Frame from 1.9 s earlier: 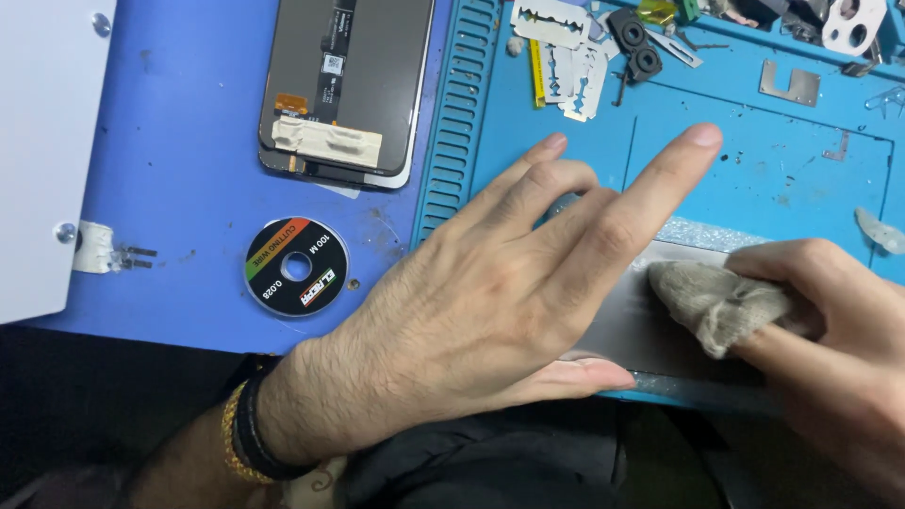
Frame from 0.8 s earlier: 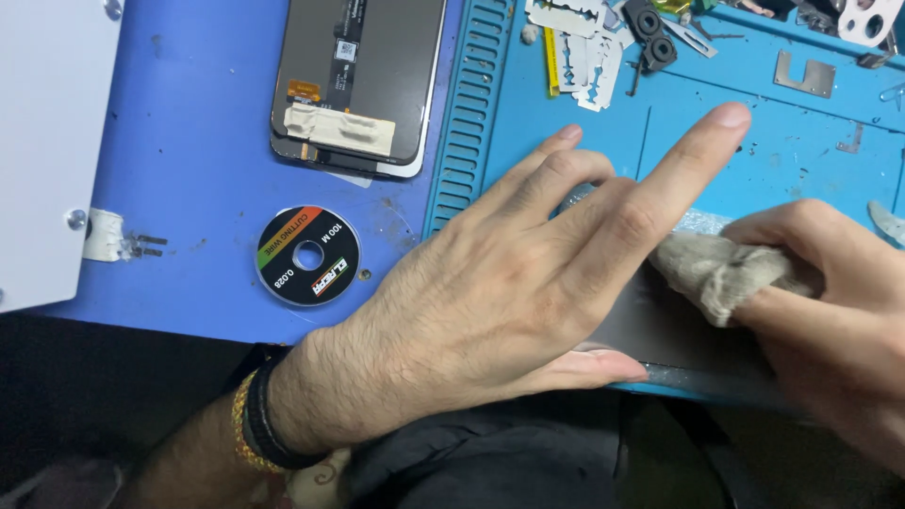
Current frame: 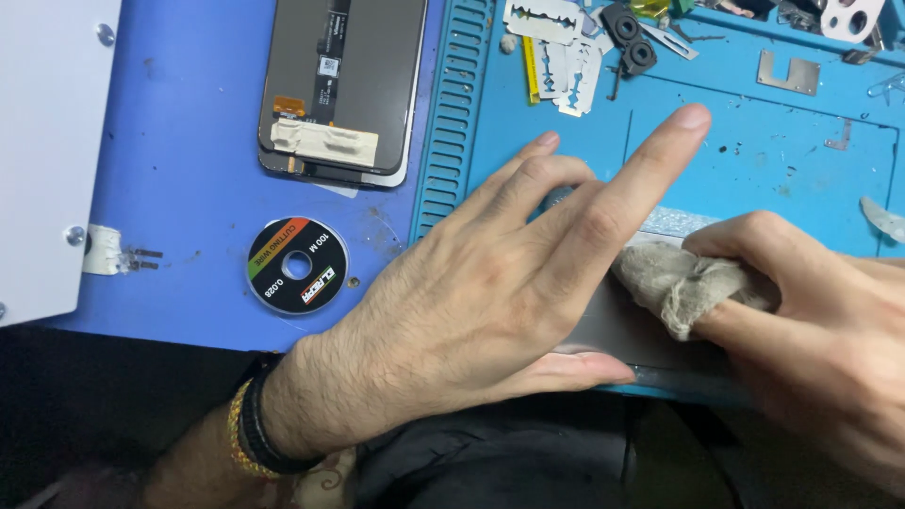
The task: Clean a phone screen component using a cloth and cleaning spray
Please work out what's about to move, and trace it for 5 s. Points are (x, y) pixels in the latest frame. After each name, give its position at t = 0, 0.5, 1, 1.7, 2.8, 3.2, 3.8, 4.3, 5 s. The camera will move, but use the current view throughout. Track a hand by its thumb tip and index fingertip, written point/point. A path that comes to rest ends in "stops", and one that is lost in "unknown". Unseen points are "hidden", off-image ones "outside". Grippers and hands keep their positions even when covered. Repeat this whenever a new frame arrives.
grey-beige cleaning cloth: (684, 286) (693, 287) (692, 289) (686, 280) (713, 292) (688, 286) (724, 298) (722, 289) (678, 276)
right hand: (735, 300)/(701, 311) (729, 287)/(709, 311) (747, 295)/(706, 310) (730, 290)/(686, 299) (733, 301)/(688, 298) (742, 284)/(703, 300) (750, 297)/(710, 315) (745, 291)/(716, 303) (762, 314)/(716, 317)

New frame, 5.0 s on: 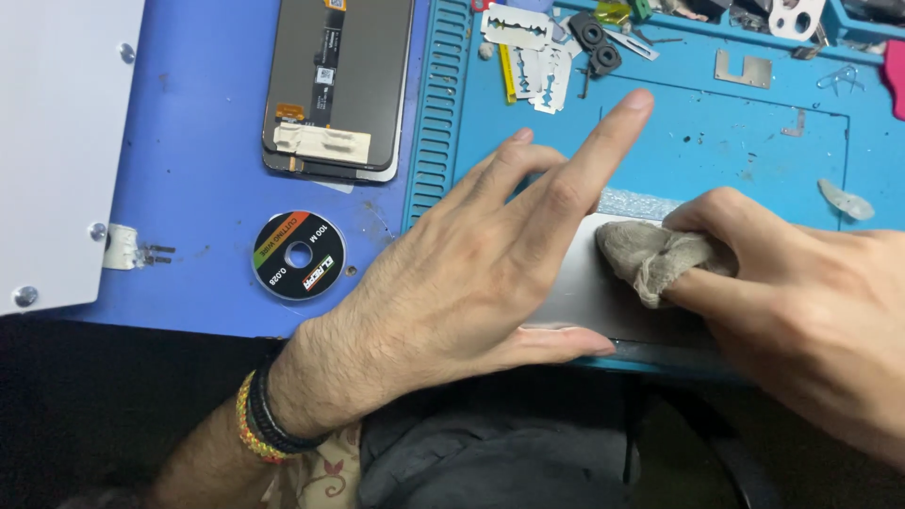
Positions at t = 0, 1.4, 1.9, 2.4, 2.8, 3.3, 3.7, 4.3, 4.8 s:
grey-beige cleaning cloth: (655, 257) (748, 317) (678, 314) (671, 304) (704, 293) (661, 308) (640, 269) (616, 300) (637, 249)
left hand: (607, 359)/(623, 138) (618, 362)/(653, 125) (636, 361)/(650, 124) (624, 364)/(651, 123) (614, 368)/(648, 127) (618, 374)/(644, 124) (623, 371)/(644, 134) (616, 373)/(643, 131) (611, 389)/(639, 130)
right hand: (732, 288)/(691, 293) (793, 344)/(729, 335) (757, 378)/(686, 329) (761, 358)/(682, 316) (763, 341)/(692, 302) (706, 351)/(647, 303) (697, 325)/(657, 302) (678, 341)/(635, 320) (671, 321)/(631, 285)

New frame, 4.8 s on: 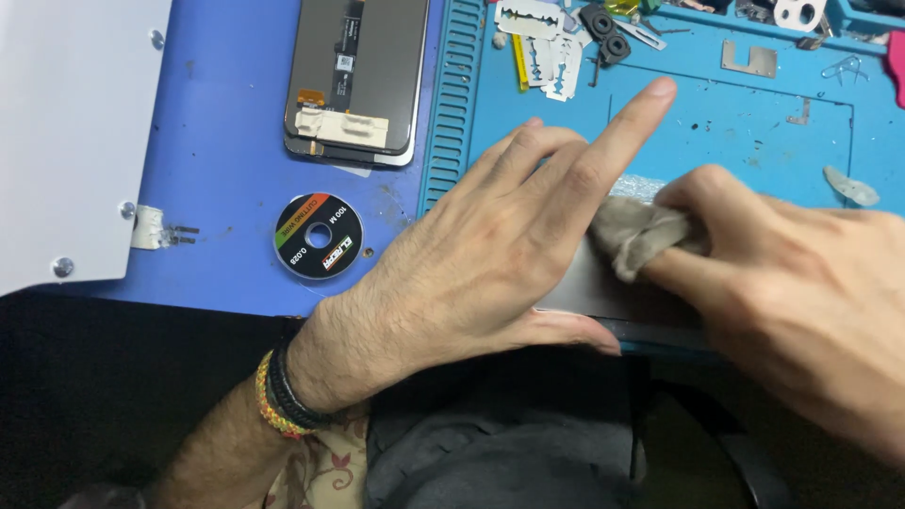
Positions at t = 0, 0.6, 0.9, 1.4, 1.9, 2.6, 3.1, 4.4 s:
grey-beige cleaning cloth: (641, 233) (633, 257) (625, 262) (595, 273) (591, 298) (584, 308) (582, 288) (580, 321)
left hand: (617, 368)/(644, 107) (574, 337)/(565, 143) (581, 335)/(557, 171) (566, 338)/(545, 171) (569, 362)/(549, 175) (569, 328)/(521, 173) (575, 344)/(525, 168) (555, 344)/(531, 171)
right hand: (674, 303)/(635, 269) (690, 314)/(631, 281) (674, 317)/(624, 284) (680, 306)/(605, 282) (628, 332)/(591, 312) (600, 323)/(612, 352) (600, 323)/(596, 344) (598, 336)/(599, 365)

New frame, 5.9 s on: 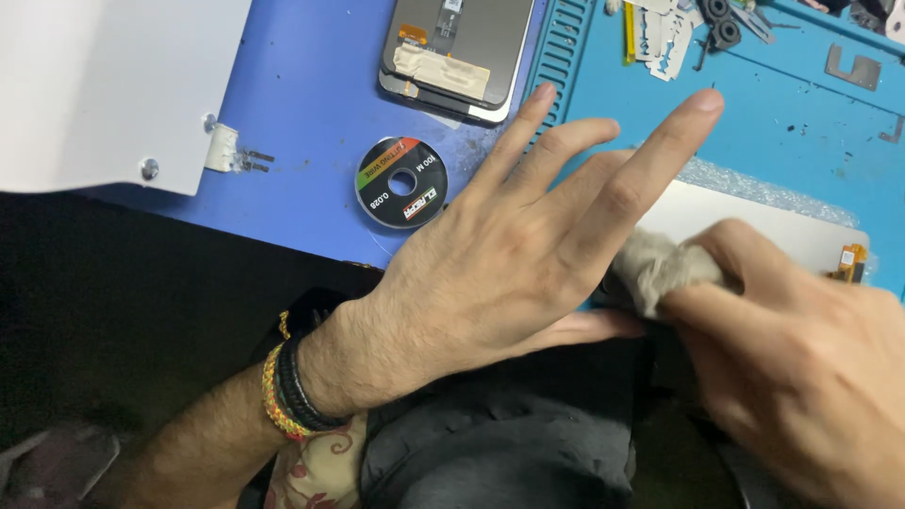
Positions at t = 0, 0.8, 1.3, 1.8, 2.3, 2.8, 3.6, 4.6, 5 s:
grey-beige cleaning cloth: (663, 269) (663, 322) (668, 258) (670, 282) (747, 242) (704, 237) (725, 221) (721, 228) (717, 223)
left hand: (629, 348)/(690, 145) (612, 346)/(678, 141) (621, 340)/(672, 143) (623, 342)/(681, 139) (640, 322)/(677, 133) (641, 316)/(687, 116) (628, 325)/(681, 129) stops
right hand: (691, 303)/(673, 324) (721, 342)/(669, 336) (716, 294)/(665, 284) (731, 338)/(679, 324) (776, 270)/(744, 278) (745, 260)/(697, 259) (745, 232)/(702, 248) (745, 236)/(710, 261) (733, 233)/(714, 260)

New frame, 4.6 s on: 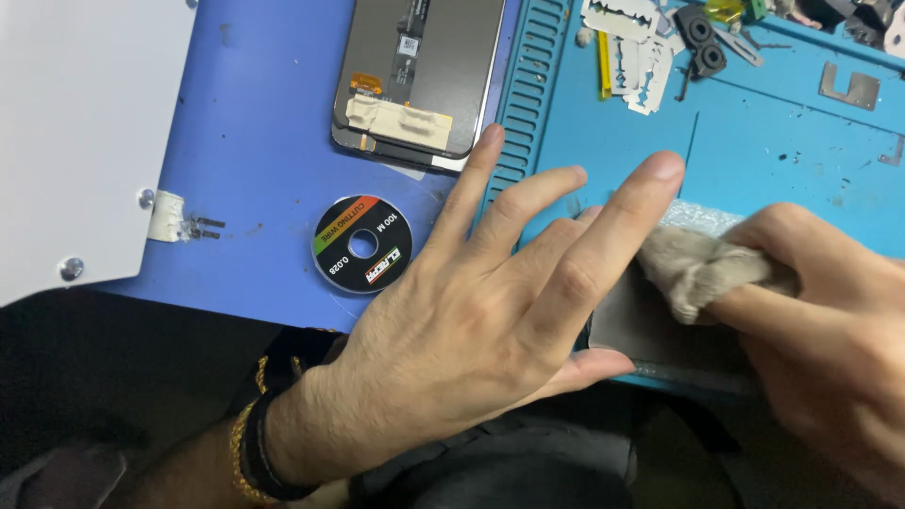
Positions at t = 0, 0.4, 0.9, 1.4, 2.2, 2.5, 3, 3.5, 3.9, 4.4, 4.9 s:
grey-beige cleaning cloth: (703, 270) (698, 266) (721, 258) (715, 255) (716, 259) (721, 263) (712, 261) (695, 259) (715, 256) (724, 253) (686, 286)
right hand: (728, 281)/(692, 305) (715, 278)/(696, 305) (744, 277)/(716, 307) (757, 278)/(719, 298) (731, 280)/(725, 314) (724, 278)/(726, 315) (732, 284)/(730, 318) (718, 275)/(711, 311) (720, 281)/(712, 315) (748, 283)/(725, 320) (723, 284)/(681, 310)

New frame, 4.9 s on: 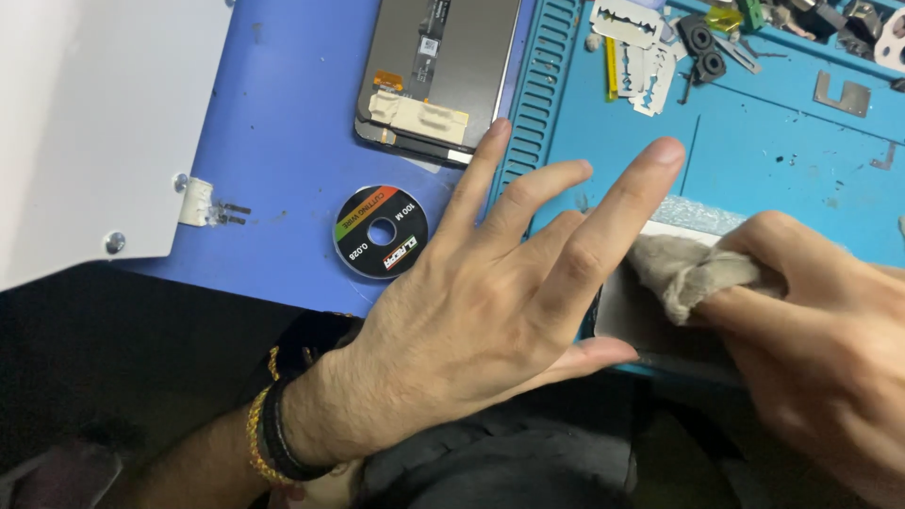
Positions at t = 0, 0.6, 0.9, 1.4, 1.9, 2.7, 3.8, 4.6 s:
grey-beige cleaning cloth: (690, 276) (681, 247) (680, 256) (678, 262) (673, 271) (657, 322) (655, 313) (675, 374)
left hand: (618, 360)/(647, 191) (618, 365)/(645, 190) (622, 368)/(654, 174) (623, 367)/(655, 182) (622, 364)/(652, 187) (625, 368)/(657, 185) (615, 387)/(667, 205) (615, 387)/(675, 213)
right hand: (725, 273)/(685, 299) (706, 263)/(671, 278) (702, 272)/(672, 293) (708, 276)/(682, 294) (697, 282)/(670, 301) (700, 332)/(670, 342) (703, 362)/(685, 356) (735, 423)/(684, 384)

